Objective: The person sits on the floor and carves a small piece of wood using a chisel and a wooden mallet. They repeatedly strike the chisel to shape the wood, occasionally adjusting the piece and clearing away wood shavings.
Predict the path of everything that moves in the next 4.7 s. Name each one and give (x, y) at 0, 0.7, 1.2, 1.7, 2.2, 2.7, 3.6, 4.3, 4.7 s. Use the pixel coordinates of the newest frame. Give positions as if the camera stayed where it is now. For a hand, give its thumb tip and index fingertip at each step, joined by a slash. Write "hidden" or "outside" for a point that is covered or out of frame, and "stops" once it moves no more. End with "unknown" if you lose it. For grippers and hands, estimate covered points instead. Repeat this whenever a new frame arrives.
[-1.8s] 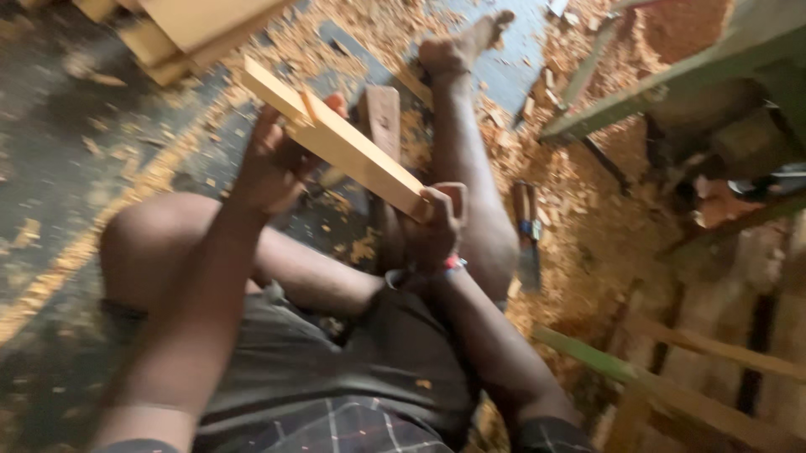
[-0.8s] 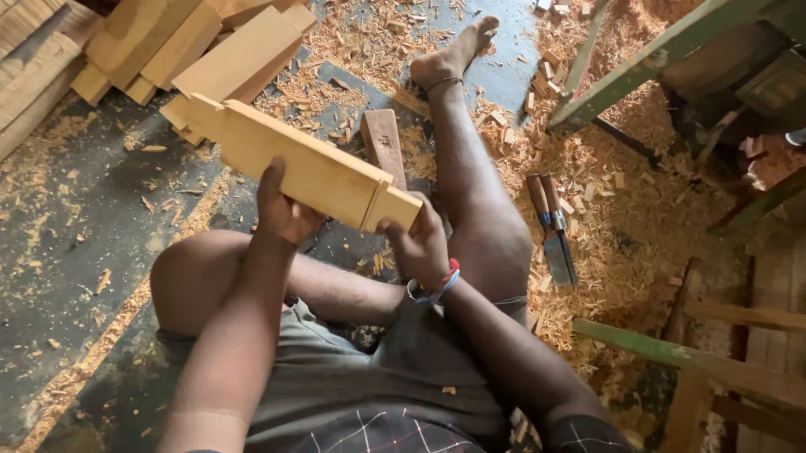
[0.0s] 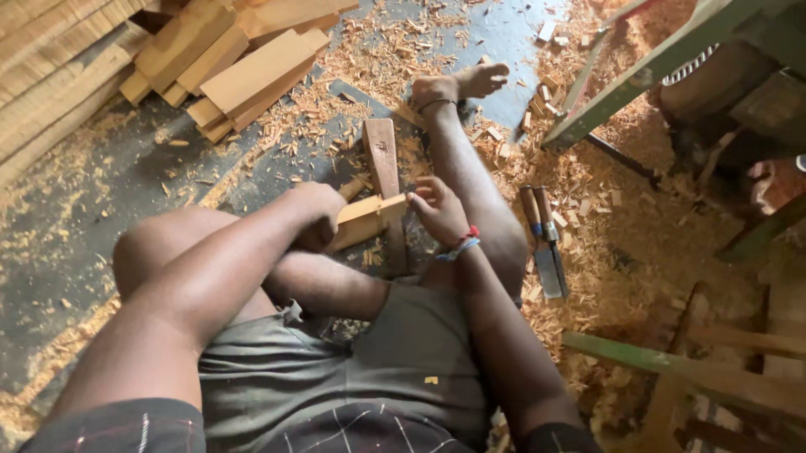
light wooden board with tenon ends: (353, 219) (303, 206) (300, 209) (313, 239) (307, 250) stops
wide chisel with wooden handle: hidden hidden (288, 130) (288, 130) (287, 124) (309, 196) (315, 152) (327, 126) (330, 138)
tapered wooden mallet: (387, 182) (387, 182) (387, 182) (387, 182) (387, 182) (387, 182) (387, 182) (384, 145) (470, 125)
left hand: (321, 236)/(332, 223) (290, 218)/(282, 205) (302, 227)/(286, 213) (312, 245)/(288, 235) (291, 146)/(291, 124) (323, 218)/(328, 200) (331, 184)/(326, 164) (363, 172)/(348, 168) (358, 180)/(342, 178)
right hand: (409, 195)/(415, 182) (401, 219)/(406, 202) (399, 238)/(402, 220) (371, 327)/(348, 274) (369, 331)/(343, 287) (363, 338)/(343, 283) (347, 329)/(350, 291) (399, 230)/(408, 213) (465, 178)/(464, 173)

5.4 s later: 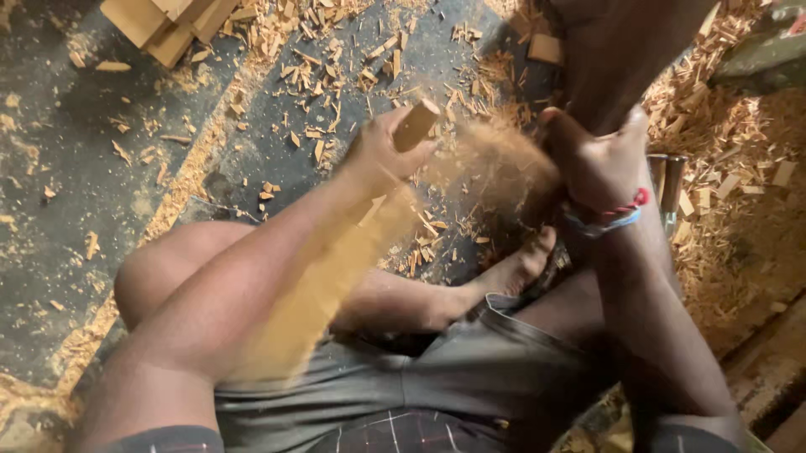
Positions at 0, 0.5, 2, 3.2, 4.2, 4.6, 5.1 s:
wide chisel with wooden handle: (405, 136) (416, 144) (409, 145) (415, 140) (406, 142) (415, 148) (316, 213)
tapered wooden mallet: (617, 69) (470, 107) (689, 104) (584, 98) (687, 111) (473, 117) (540, 156)
left hand: (431, 146)/(416, 136) (440, 153)/(426, 132) (428, 151)/(421, 124) (430, 149)/(425, 129) (432, 149)/(424, 131) (430, 161)/(427, 128) (353, 203)/(331, 204)
right hand: (541, 131)/(552, 121) (529, 159)/(547, 145) (619, 113)/(628, 107) (540, 148)/(556, 132) (581, 142)/(606, 132) (517, 190)/(534, 166) (501, 222)/(511, 214)

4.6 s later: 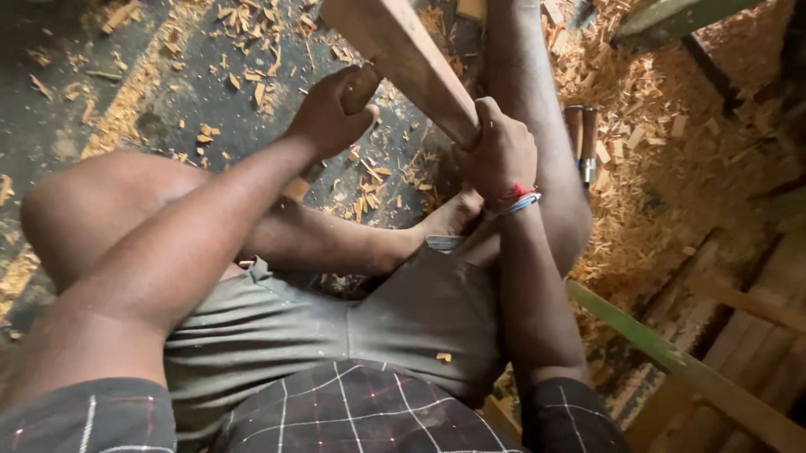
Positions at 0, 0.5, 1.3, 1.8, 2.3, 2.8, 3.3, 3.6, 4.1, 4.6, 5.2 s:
wide chisel with wooden handle: (355, 96) (243, 132) (251, 167) (258, 170) (256, 168) (270, 170) (266, 164) (262, 166) (256, 161) (259, 167) (206, 148)
tapered wooden mallet: (413, 63) (479, 101) (372, 161) (368, 164) (367, 163) (369, 164) (366, 165) (367, 164) (366, 162) (598, 247) (419, 141)
left hand: (372, 112)/(367, 79) (284, 139)/(260, 139) (289, 167)/(267, 171) (297, 173)/(273, 175) (294, 170)/(270, 175) (310, 178)/(281, 176) (306, 171)/(278, 172) (302, 171)/(277, 173) (296, 167)/(275, 172) (295, 174)/(279, 177) (256, 149)/(240, 158)
right hand: (460, 140)/(474, 113) (445, 171)/(455, 164) (360, 243)/(377, 226) (352, 243)/(372, 227) (351, 242)/(370, 224) (352, 242)/(370, 223) (349, 245)/(368, 226) (349, 246)/(368, 228) (351, 245)/(369, 228) (543, 228)/(532, 208) (389, 251)/(404, 243)

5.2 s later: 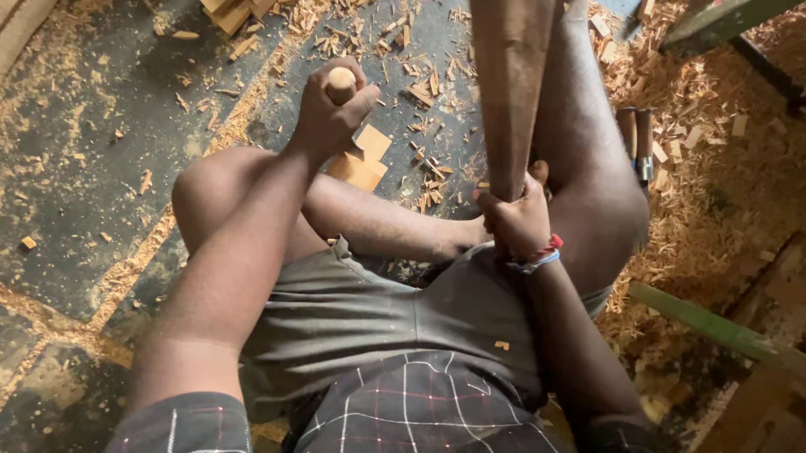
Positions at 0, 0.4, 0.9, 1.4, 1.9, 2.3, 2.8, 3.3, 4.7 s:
wide chisel with wooden handle: (340, 93) (362, 115) (372, 118) (375, 116) (360, 112) (371, 116) (375, 120) (389, 130) (384, 124)
tapered wooden mallet: (510, 88) (511, 100) (573, 93) (430, 70) (542, 105) (527, 109) (520, 115) (522, 117) (487, 120)
left hand: (377, 95)/(364, 102) (393, 118)/(377, 120) (400, 118)/(387, 122) (400, 121)/(386, 123) (394, 117)/(379, 122) (401, 120)/(385, 125) (409, 119)/(391, 125) (421, 127)/(403, 132) (414, 128)/(395, 127)
right hand: (478, 193)/(492, 187) (483, 192)/(490, 190) (521, 162)/(530, 158) (528, 126)/(553, 107) (494, 195)/(504, 191) (490, 196)/(498, 195) (485, 195)/(496, 191) (486, 193)/(498, 189) (475, 206)/(481, 193)

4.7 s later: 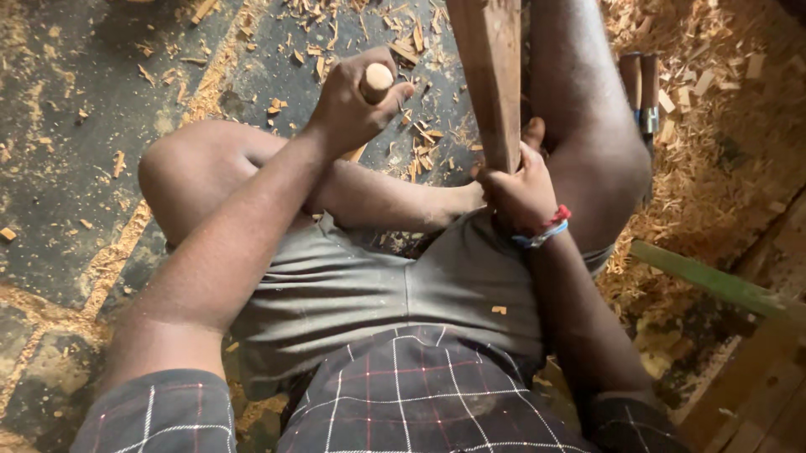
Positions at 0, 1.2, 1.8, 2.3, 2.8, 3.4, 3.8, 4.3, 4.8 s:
wide chisel with wooden handle: (375, 86) (366, 86) (361, 93) (358, 98) (320, 63) (374, 79) (380, 83) (375, 93) (323, 25)
tapered wooden mallet: (492, 76) (443, 54) (398, 90) (623, 29) (634, 61) (532, 61) (718, 57) (742, 23) (559, 61)
left hand: (410, 89)/(388, 88) (398, 81)/(379, 87) (385, 99)/(378, 92) (389, 103)/(374, 104) (353, 52)/(342, 61) (410, 75)/(394, 84) (410, 76)/(395, 84) (405, 83)/(387, 90) (367, 22)/(347, 29)
right hand: (479, 174)/(486, 159) (512, 119)/(527, 87) (524, 100)/(543, 96) (538, 83)/(575, 66) (491, 158)/(506, 154) (479, 156)/(489, 152) (598, 87)/(611, 86) (607, 45)/(615, 46) (504, 153)/(509, 154)

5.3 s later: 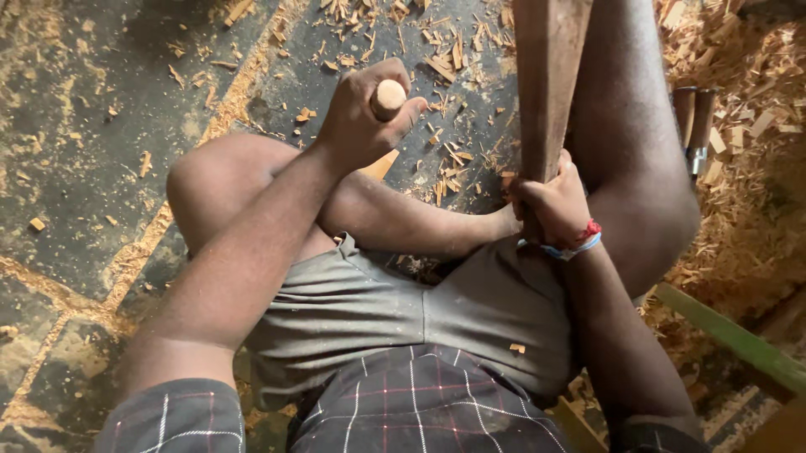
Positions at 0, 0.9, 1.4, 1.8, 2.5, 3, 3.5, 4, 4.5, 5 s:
wide chisel with wooden handle: (385, 102) (379, 97) (370, 88) (372, 92) (375, 100) (368, 104) (367, 103) (361, 92) (367, 69) (385, 98)
tapered wooden mallet: (547, 82) (532, 91) (521, 93) (524, 92) (621, 76) (733, 58) (598, 53) (431, 65) (516, 98) (539, 81)
left hand: (421, 102)/(399, 101) (411, 101)/(392, 102) (406, 89)/(386, 93) (408, 92)/(388, 95) (406, 107)/(387, 109) (395, 108)/(381, 105) (395, 109)/(382, 109) (383, 81)/(378, 72) (407, 59)/(384, 70) (428, 92)/(408, 98)
right hand: (510, 183)/(524, 162) (501, 188)/(522, 166) (496, 193)/(511, 179) (498, 193)/(513, 178) (586, 128)/(606, 123) (604, 93)/(619, 94) (547, 94)/(578, 92) (505, 164)/(513, 148) (510, 184)/(518, 175) (530, 152)/(532, 129)

